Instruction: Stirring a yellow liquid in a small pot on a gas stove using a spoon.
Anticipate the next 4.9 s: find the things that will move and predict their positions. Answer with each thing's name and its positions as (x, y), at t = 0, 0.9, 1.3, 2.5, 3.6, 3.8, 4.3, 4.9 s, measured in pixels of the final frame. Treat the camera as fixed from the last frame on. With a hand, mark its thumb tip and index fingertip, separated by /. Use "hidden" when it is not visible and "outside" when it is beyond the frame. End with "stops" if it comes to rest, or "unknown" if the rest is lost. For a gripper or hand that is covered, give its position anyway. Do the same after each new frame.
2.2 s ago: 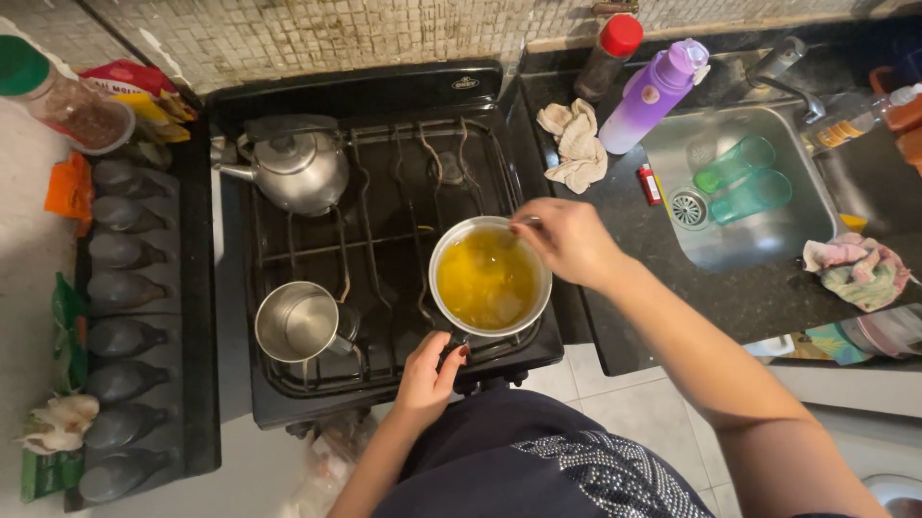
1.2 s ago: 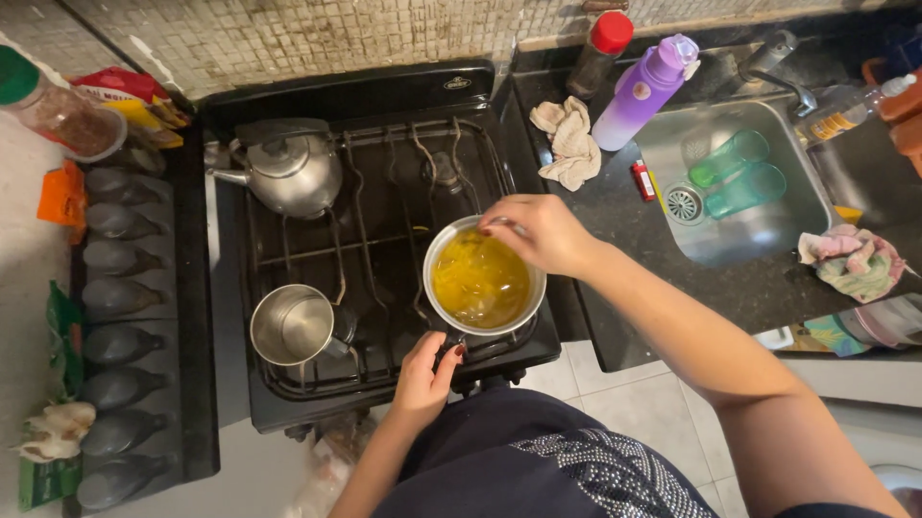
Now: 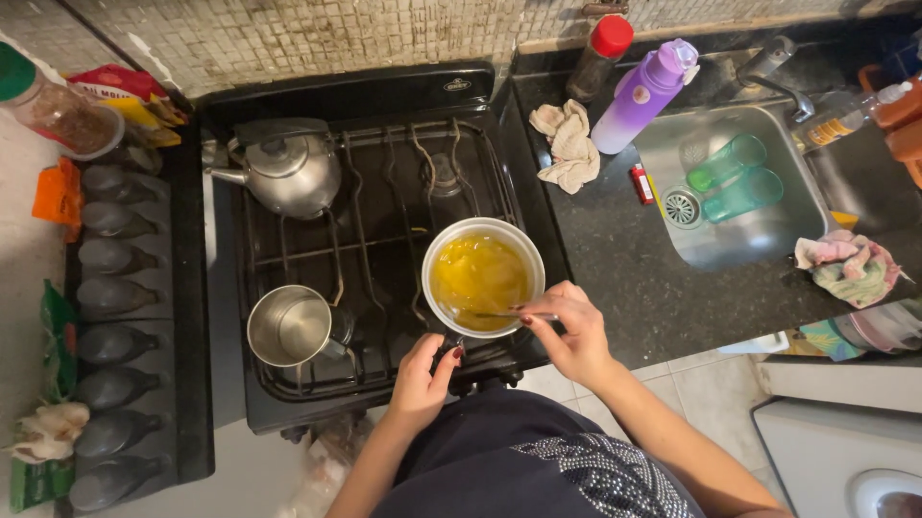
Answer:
metal spoon: (504, 314) (504, 303) (518, 293) (525, 262) (507, 292) (516, 258) (511, 310) (518, 309)
right hand: (524, 320)/(523, 310) (530, 307)/(528, 299) (537, 304)/(534, 295) (546, 271)/(545, 265) (536, 288)/(534, 284) (539, 262)/(537, 256) (542, 305)/(539, 300) (538, 313)/(536, 309)

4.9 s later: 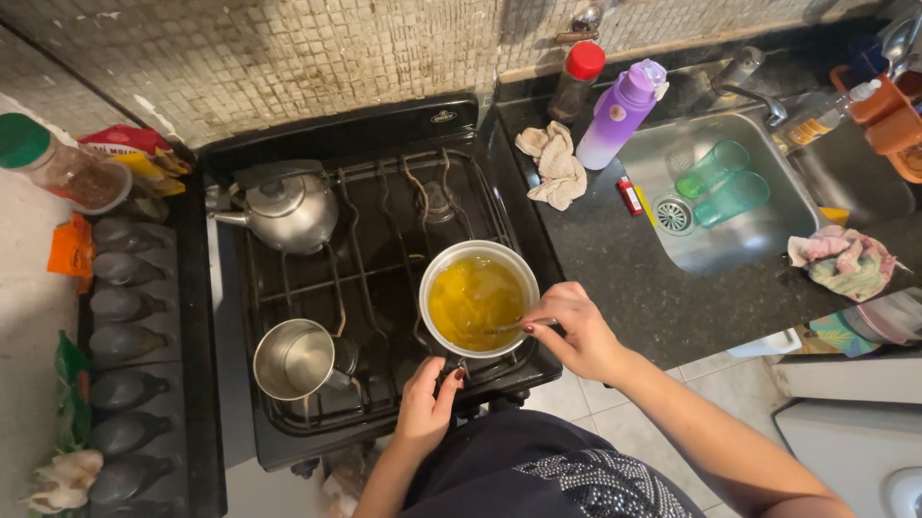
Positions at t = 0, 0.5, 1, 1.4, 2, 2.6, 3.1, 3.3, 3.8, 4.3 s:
metal spoon: (511, 327) (513, 281) (506, 303) (506, 320) (512, 294) (511, 282) (507, 318) (513, 284) (511, 323) (507, 321)
right hand: (531, 330)/(529, 326) (538, 286)/(536, 282) (534, 300)/(531, 296) (529, 327)/(525, 322) (534, 298)/(531, 294) (535, 287)/(533, 282) (535, 319)/(529, 313) (539, 289)/(536, 284) (536, 325)/(534, 322) (535, 327)/(531, 321)

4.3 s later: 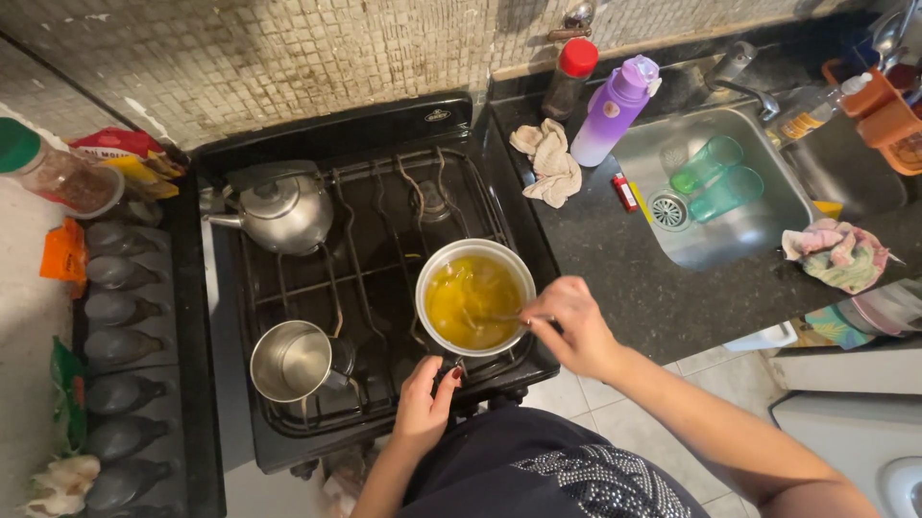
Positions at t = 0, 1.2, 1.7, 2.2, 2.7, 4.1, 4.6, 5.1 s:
metal spoon: (504, 318) (511, 284) (513, 317) (494, 311) (486, 284) (486, 271) (510, 330) (493, 305)
right hand: (532, 324)/(528, 318) (534, 290)/(532, 284) (542, 312)/(541, 308) (518, 313)/(513, 306) (509, 287)/(503, 280) (514, 261)/(511, 259) (536, 326)/(535, 322) (512, 309)/(509, 304)

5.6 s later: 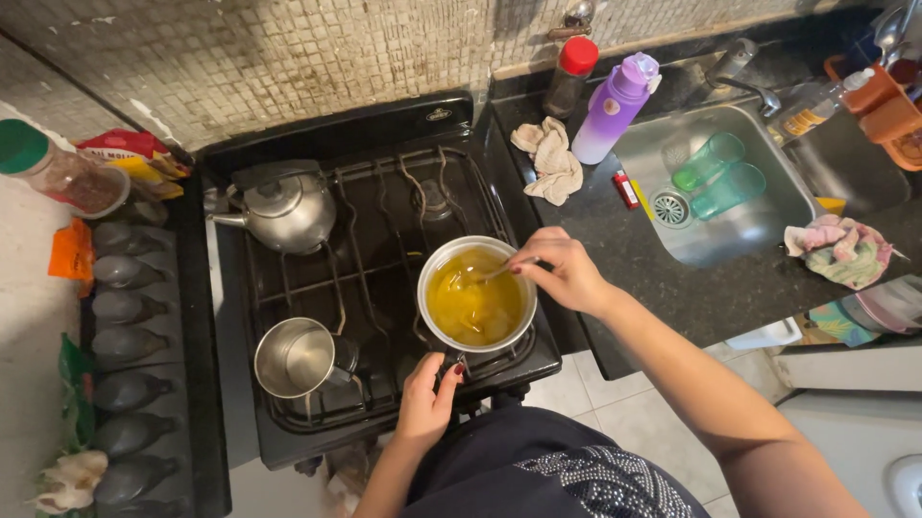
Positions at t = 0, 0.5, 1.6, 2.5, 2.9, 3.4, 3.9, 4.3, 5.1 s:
metal spoon: (497, 270) (514, 326) (519, 276) (501, 290) (520, 303) (460, 325) (465, 267) (517, 302) (489, 265)
left hand: (457, 369)/(450, 365) (458, 368)/(451, 366) (458, 370)/(450, 368) (432, 348)/(450, 377) (419, 340)/(430, 375) (419, 340)/(435, 374) (421, 341)/(444, 364) (418, 340)/(433, 371) (418, 343)/(431, 375)
right hand: (518, 270)/(514, 267) (529, 324)/(531, 319) (537, 274)/(536, 271) (522, 295)/(519, 291) (534, 284)/(532, 284) (468, 321)/(464, 320) (475, 259)/(467, 254) (529, 302)/(528, 295) (501, 262)/(498, 256)

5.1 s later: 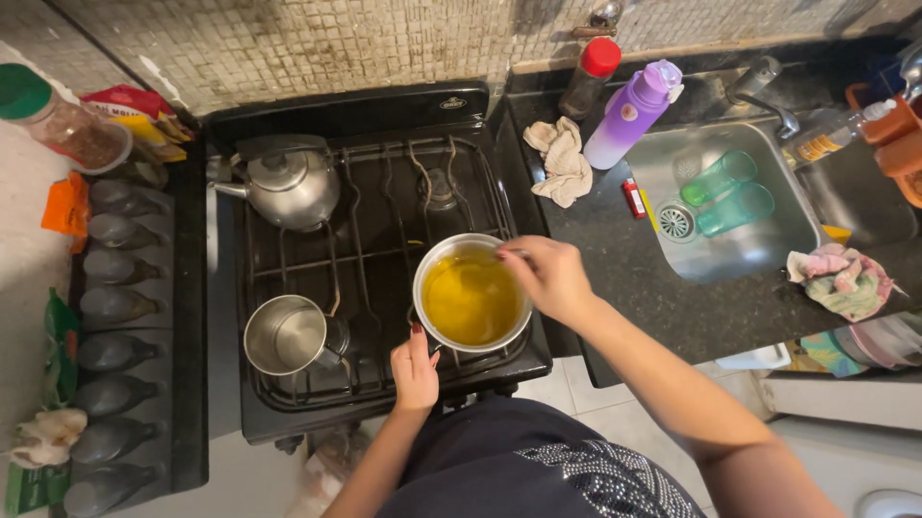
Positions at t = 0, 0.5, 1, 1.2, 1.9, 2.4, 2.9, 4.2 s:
metal spoon: (494, 258) (493, 309) (476, 266) (501, 300) (498, 257) (497, 316) (502, 277) (514, 275)
right hand: (507, 256)/(504, 249) (500, 309)/(496, 303) (489, 267)/(485, 262) (513, 301)/(514, 292) (511, 256)/(511, 248) (506, 313)/(504, 306) (512, 283)/(512, 275) (535, 278)/(532, 273)

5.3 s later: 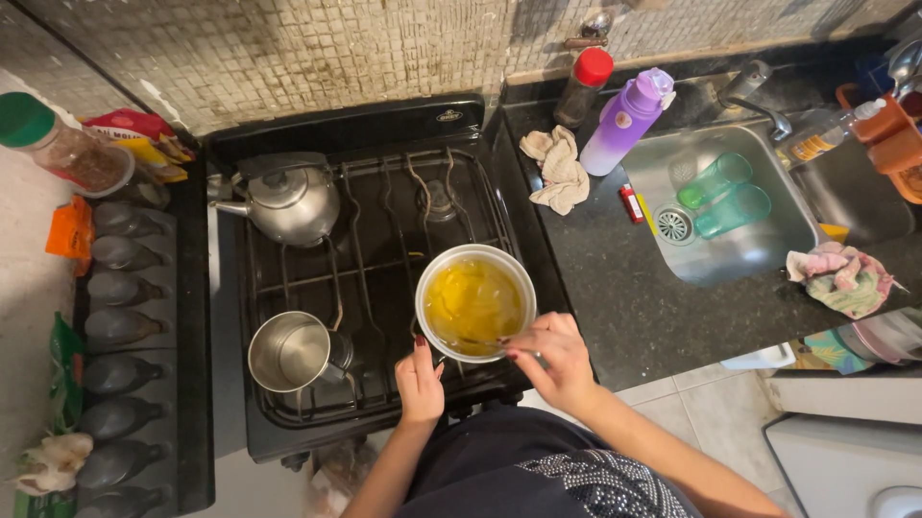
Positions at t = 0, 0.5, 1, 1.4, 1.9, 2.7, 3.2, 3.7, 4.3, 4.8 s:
metal spoon: (493, 342) (519, 285) (509, 288) (498, 268) (497, 266) (512, 282) (521, 271) (508, 293) (460, 271) (474, 283)
right hand: (511, 354)/(511, 348) (568, 287)/(560, 285) (533, 280)/(538, 275) (510, 266)/(518, 257) (501, 267)/(507, 258) (533, 284)/(538, 277) (546, 270)/(555, 269) (531, 297)/(535, 291) (476, 268)/(475, 263) (482, 289)/(478, 282)

